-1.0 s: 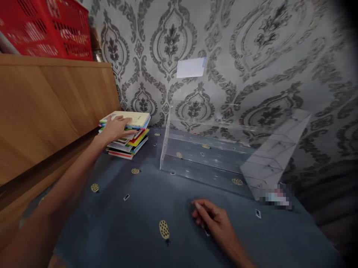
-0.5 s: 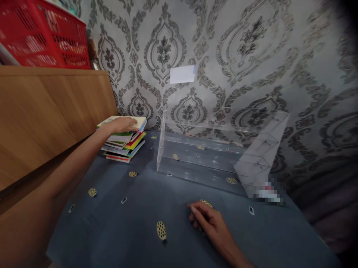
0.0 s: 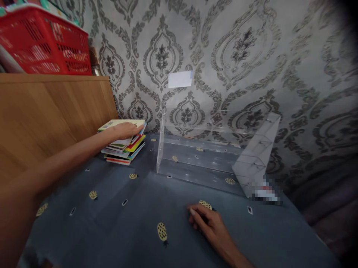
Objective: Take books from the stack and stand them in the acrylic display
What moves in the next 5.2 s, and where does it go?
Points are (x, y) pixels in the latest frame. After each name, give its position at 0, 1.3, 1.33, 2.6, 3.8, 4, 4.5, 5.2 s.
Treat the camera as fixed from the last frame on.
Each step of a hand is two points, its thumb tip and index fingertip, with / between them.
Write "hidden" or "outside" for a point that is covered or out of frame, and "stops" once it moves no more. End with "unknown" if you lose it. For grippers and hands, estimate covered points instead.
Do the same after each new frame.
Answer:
cream and green paperback book: (122, 125) (115, 135) (116, 135) (123, 187) (162, 232) (183, 231) (193, 226) (192, 227)
left hand: (132, 131)/(141, 129) (112, 148)/(116, 136) (112, 149)/(116, 136) (106, 201)/(120, 178) (155, 203)/(160, 190) (173, 196)/(178, 190) (176, 187)/(177, 188) (175, 189)/(178, 189)
right hand: (190, 208)/(187, 218) (188, 209)/(187, 219) (188, 209)/(186, 218) (187, 210)/(186, 218) (190, 212)/(184, 213) (197, 207)/(190, 201) (181, 205)/(176, 194) (202, 203)/(197, 190)

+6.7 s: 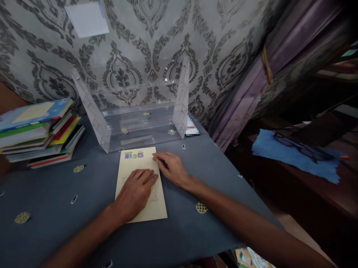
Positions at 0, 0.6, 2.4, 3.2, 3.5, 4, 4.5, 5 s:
cream and green paperback book: (139, 182) (138, 181) hidden (115, 191) stops
right hand: (157, 160)/(151, 156) (154, 155)/(147, 147) (153, 153)/(148, 151) (151, 156)/(146, 157) (153, 158)/(147, 157) (153, 157)/(147, 157) (154, 155)/(149, 154) (154, 161)/(147, 159)

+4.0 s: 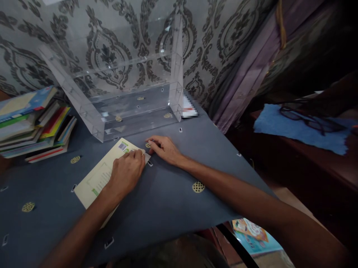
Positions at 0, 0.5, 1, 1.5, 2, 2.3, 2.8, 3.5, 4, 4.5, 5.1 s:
cream and green paperback book: (112, 177) (112, 177) (112, 178) (111, 178) (115, 177) (119, 170) (120, 167) (117, 165) (115, 169) stops
left hand: (142, 155)/(139, 159) (141, 156)/(139, 159) (144, 159)/(142, 158) (121, 163)/(122, 153) (109, 166)/(105, 158) (109, 158)/(104, 153) (113, 160)/(110, 156) (135, 194)/(135, 179) (130, 192)/(135, 183) (128, 191)/(134, 183) (130, 197)/(136, 182)
right hand: (148, 142)/(142, 143) (149, 140)/(143, 140) (148, 146)/(141, 145) (144, 157)/(146, 160) (133, 151)/(129, 147) (131, 145)/(126, 140) (131, 148)/(127, 143) (136, 154)/(130, 149) (143, 174)/(133, 172) (142, 179)/(133, 178) (146, 199)/(141, 199)

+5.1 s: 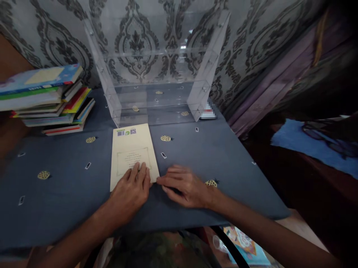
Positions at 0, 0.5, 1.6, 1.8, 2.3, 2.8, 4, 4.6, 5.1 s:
cream and green paperback book: (133, 154) (133, 155) (155, 164) (154, 164) (154, 164) (155, 174) (158, 133) (159, 152) (158, 158)
left hand: (143, 183)/(149, 170) (127, 162)/(122, 149) (145, 168)/(143, 155) (143, 154)/(143, 143) (140, 164)/(147, 153) (139, 192)/(147, 174) unknown
right hand: (163, 186)/(157, 186) (161, 189)/(154, 188) (162, 144)/(159, 133) (164, 143)/(160, 132) (165, 144)/(160, 137) (173, 182)/(164, 167) (174, 146)/(163, 142) (176, 135)/(168, 138) (167, 137)/(167, 138)

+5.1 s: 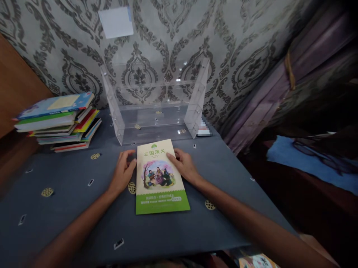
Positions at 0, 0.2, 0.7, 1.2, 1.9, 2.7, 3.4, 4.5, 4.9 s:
cream and green paperback book: (158, 174) (158, 175) (159, 177) (158, 177) (155, 177) (156, 174) (136, 174) stops
left hand: (136, 159)/(136, 152) (141, 158)/(144, 149) (145, 158)/(148, 148) (145, 156)/(147, 148) (163, 152)/(170, 147) (173, 209)/(185, 202) (156, 193)/(152, 198) (159, 174)/(157, 167) (159, 174)/(157, 167)
right hand: (167, 153)/(167, 154) (171, 154)/(168, 147) (158, 152)/(151, 145) (166, 147)/(159, 143) (174, 146)/(165, 142) (171, 149)/(164, 146) unknown

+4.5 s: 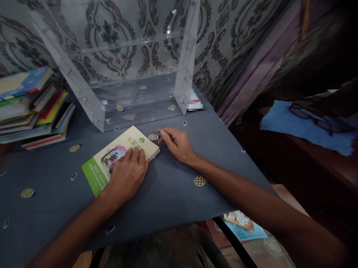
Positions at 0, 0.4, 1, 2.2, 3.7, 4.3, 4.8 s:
cream and green paperback book: (119, 162) (120, 162) (121, 164) (134, 154) (134, 154) (132, 153) (137, 153)
left hand: (145, 159)/(143, 151) (145, 159)/(144, 151) (122, 152)/(117, 147) (147, 184)/(149, 173) (118, 140)/(120, 132) (114, 139)/(119, 134) (114, 140)/(120, 133)
right hand: (160, 131)/(153, 134) (159, 136)/(151, 139) (152, 144)/(147, 143) (156, 158)/(148, 155) (146, 171)/(144, 152) (145, 173)/(143, 153) (141, 150)/(142, 135)

